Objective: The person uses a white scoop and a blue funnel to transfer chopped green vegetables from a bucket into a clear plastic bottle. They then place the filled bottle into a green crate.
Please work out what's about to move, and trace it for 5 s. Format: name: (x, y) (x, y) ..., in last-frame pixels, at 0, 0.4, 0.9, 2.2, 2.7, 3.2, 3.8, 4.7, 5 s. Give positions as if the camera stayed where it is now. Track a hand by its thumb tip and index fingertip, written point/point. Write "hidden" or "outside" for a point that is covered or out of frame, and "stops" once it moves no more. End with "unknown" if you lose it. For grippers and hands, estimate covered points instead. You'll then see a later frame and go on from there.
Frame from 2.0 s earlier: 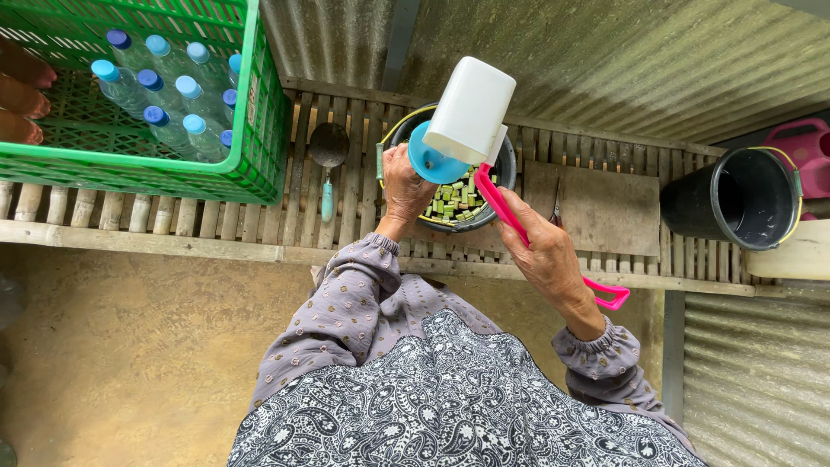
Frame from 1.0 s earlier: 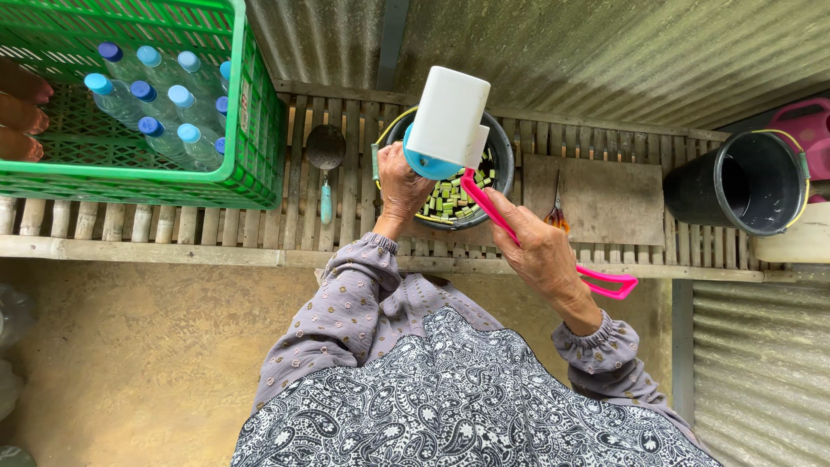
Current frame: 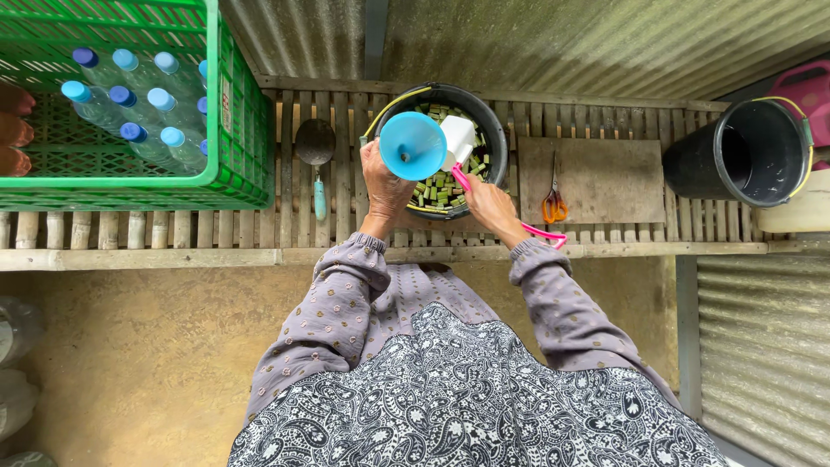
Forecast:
white scoop with pink handle: (458, 140) (460, 141) (485, 96) (449, 101) stops
right hand: (469, 189)/(469, 179) (474, 189)/(472, 176) (522, 189)/(515, 162) (488, 206)/(491, 170) (486, 210)/(488, 170) stops

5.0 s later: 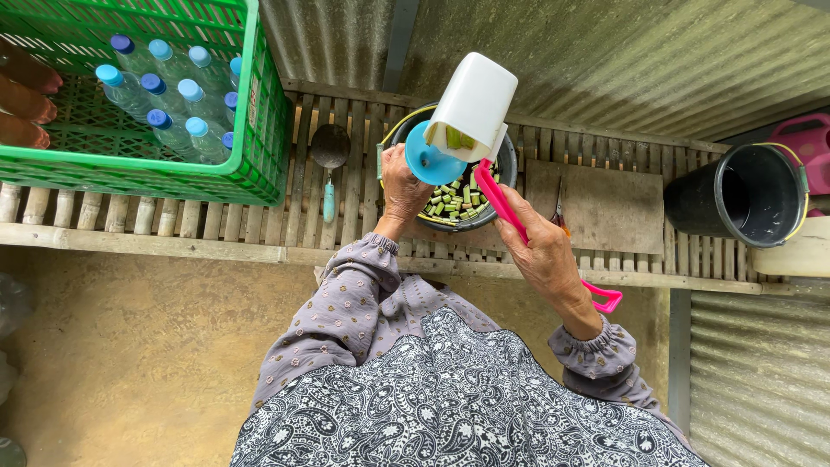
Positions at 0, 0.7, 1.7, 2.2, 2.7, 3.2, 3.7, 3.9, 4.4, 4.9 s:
white scoop with pink handle: (472, 114) (509, 105) (487, 144) (490, 107) (465, 107) stops
right hand: (498, 225)/(506, 185) (521, 202)/(524, 172) (506, 203)/(505, 183) (524, 209)/(522, 176) (498, 213)/(501, 176) stops

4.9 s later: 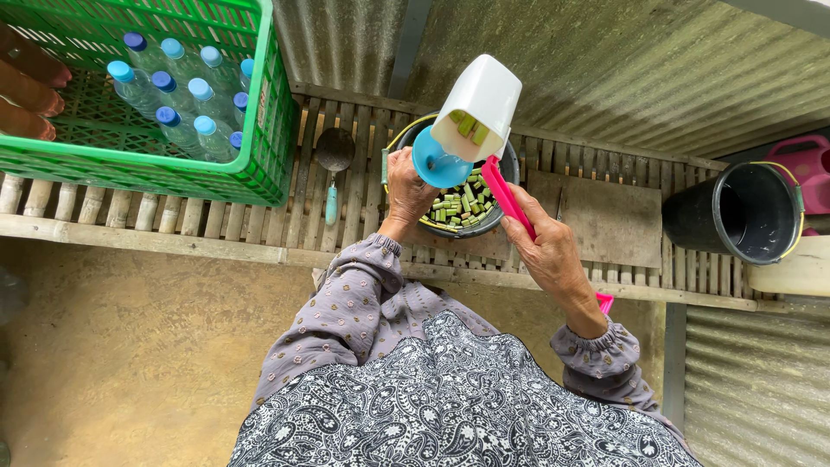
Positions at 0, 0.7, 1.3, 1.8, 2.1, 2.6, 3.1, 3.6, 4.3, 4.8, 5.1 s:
white scoop with pink handle: (477, 114) (478, 116) (476, 116) (477, 118) (477, 118) (475, 118) (476, 118) (477, 117) (476, 119) (497, 115) (478, 143)
right hand: (504, 221)/(511, 186) (505, 222)/(511, 187) (504, 226)/(510, 189) (503, 227)/(510, 189) (504, 226)/(510, 188) (502, 227)/(509, 189) (503, 227)/(510, 188) (502, 227)/(510, 188) (502, 230)/(508, 191) (523, 218)/(523, 186) (484, 202)/(487, 181)

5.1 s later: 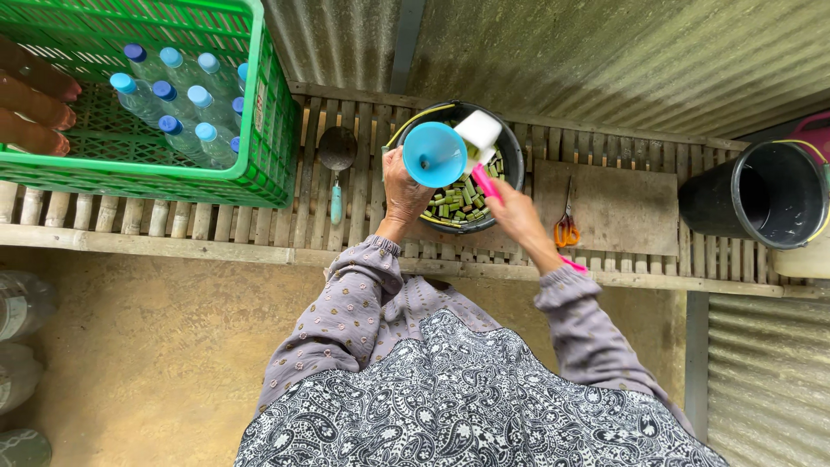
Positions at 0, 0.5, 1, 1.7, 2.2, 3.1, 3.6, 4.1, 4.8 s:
white scoop with pink handle: (477, 137) (472, 157) (499, 119) (457, 99) stops
blue funnel: (434, 154) (426, 149) (418, 140) (424, 146) stops
right hand: (486, 197)/(488, 176) (483, 199)/(481, 185) (537, 209)/(528, 182) (501, 202)/(502, 165) (506, 204)/(505, 169) (503, 209)/(502, 175) stops

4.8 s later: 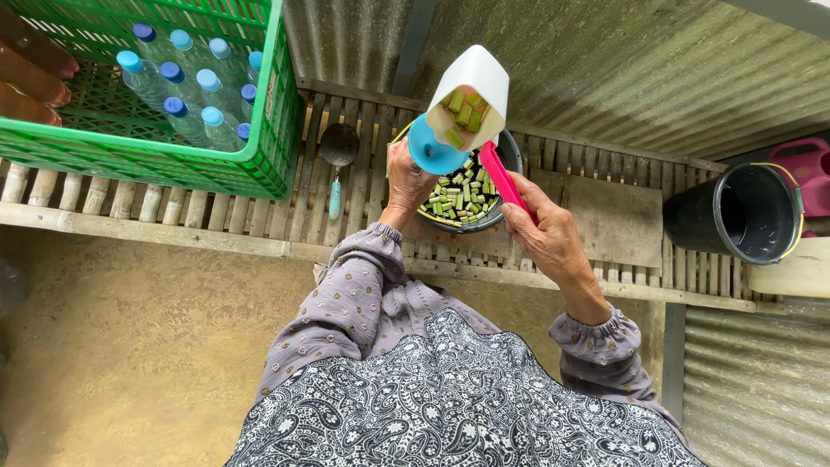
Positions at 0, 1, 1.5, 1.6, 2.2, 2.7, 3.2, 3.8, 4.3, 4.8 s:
white scoop with pink handle: (469, 105) (471, 106) (473, 106) (471, 106) (470, 109) (470, 108) (473, 108) (471, 108) (507, 109) (471, 153)
right hand: (505, 209)/(507, 176) (505, 210)/(508, 177) (503, 211)/(509, 177) (503, 212)/(509, 178) (501, 213)/(507, 179) (500, 214)/(506, 181) (502, 212)/(508, 177) (500, 214)/(506, 178) (528, 204)/(527, 177) (481, 211)/(480, 190)

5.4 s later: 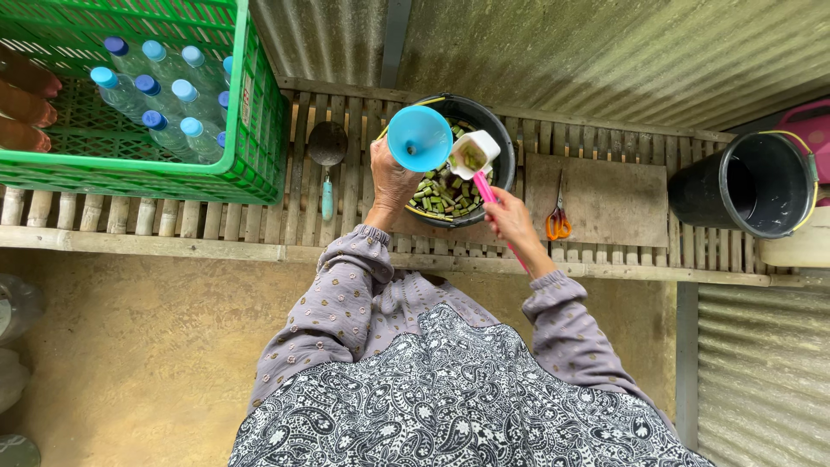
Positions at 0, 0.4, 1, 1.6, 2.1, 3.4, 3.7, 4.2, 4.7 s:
white scoop with pink handle: (473, 157) (501, 104) (455, 96) (461, 95) (461, 95) (461, 93) (457, 97) stops
right hand: (487, 206)/(489, 188) (524, 192)/(521, 165) (489, 204)/(494, 169) (496, 203)/(497, 169) (492, 204)/(498, 169) (493, 204)/(497, 170) (489, 208)/(494, 171) stops

